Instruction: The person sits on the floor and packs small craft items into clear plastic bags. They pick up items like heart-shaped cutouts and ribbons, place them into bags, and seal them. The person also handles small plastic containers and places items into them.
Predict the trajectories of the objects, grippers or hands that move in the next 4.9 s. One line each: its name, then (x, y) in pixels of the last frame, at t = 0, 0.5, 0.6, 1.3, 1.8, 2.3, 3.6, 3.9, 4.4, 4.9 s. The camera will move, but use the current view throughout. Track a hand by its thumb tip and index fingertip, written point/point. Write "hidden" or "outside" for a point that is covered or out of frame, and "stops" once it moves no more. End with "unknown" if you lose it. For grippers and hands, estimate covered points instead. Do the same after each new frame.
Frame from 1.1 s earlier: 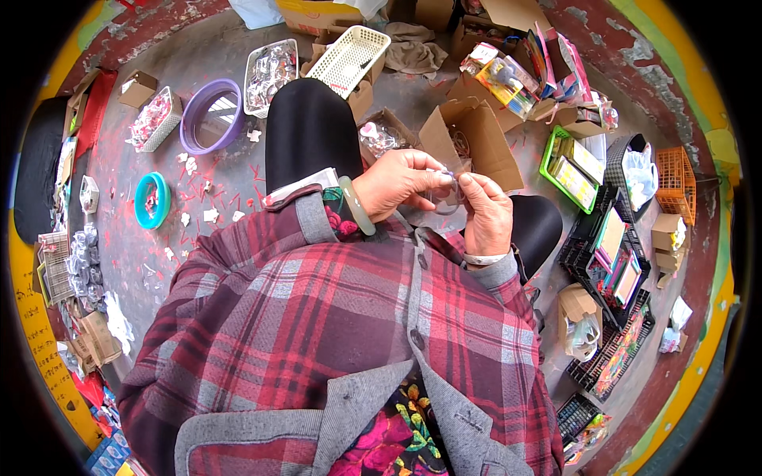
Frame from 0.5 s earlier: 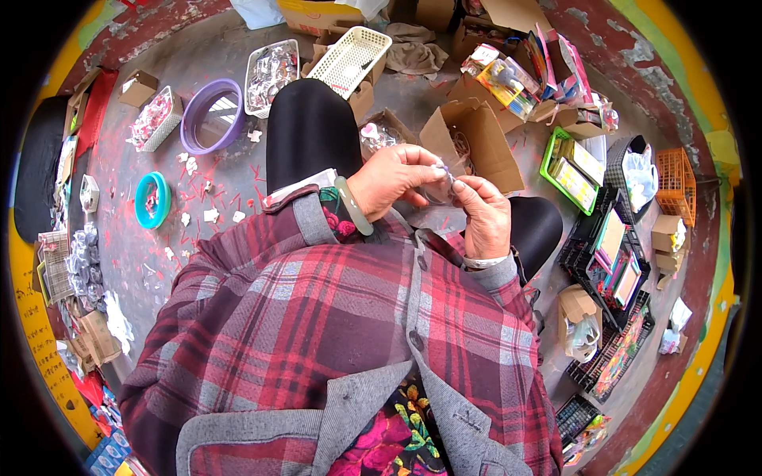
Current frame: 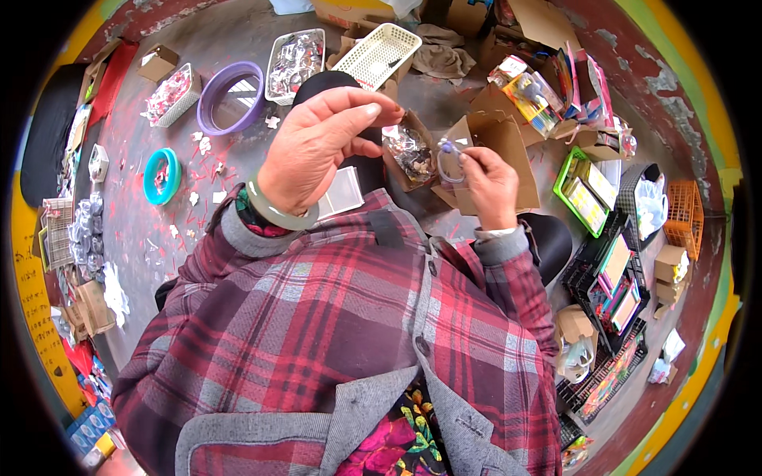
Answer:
small clear bag with a purple bracelet: (450, 164) (414, 151) hidden hidden hidden hidden hidden hidden hidden hidden
left hand: (366, 108)/(389, 102) (310, 140)/(324, 133) (305, 140)/(318, 133) (288, 175)/(280, 178) (300, 207)/(285, 218) (299, 207)/(285, 218) (300, 198)/(289, 209) (297, 198)/(292, 208) (289, 202)/(287, 212) (307, 206)/(297, 214)
right hand: (464, 157)/(463, 155) (430, 141)/(431, 139) (426, 149)/(428, 149) (396, 172)/(397, 178) (365, 187)/(371, 191) (366, 188)/(369, 193) (366, 187)/(370, 195) (366, 186)/(369, 195) (367, 187)/(370, 194) (362, 176)/(365, 180)

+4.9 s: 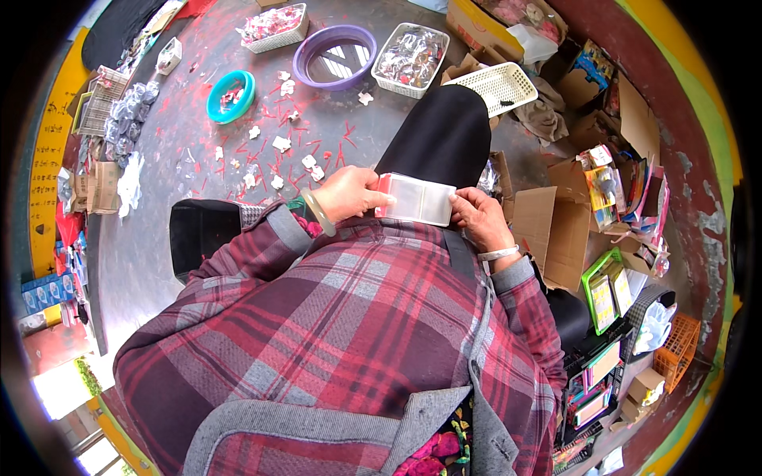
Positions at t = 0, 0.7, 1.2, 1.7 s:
left hand: (392, 199)/(376, 201) (384, 184)/(381, 189) (395, 188)/(386, 189) (398, 192)/(394, 184)
right hand: (453, 196)/(451, 200) (451, 208)/(450, 198) (446, 213)/(447, 201) (457, 198)/(451, 205)

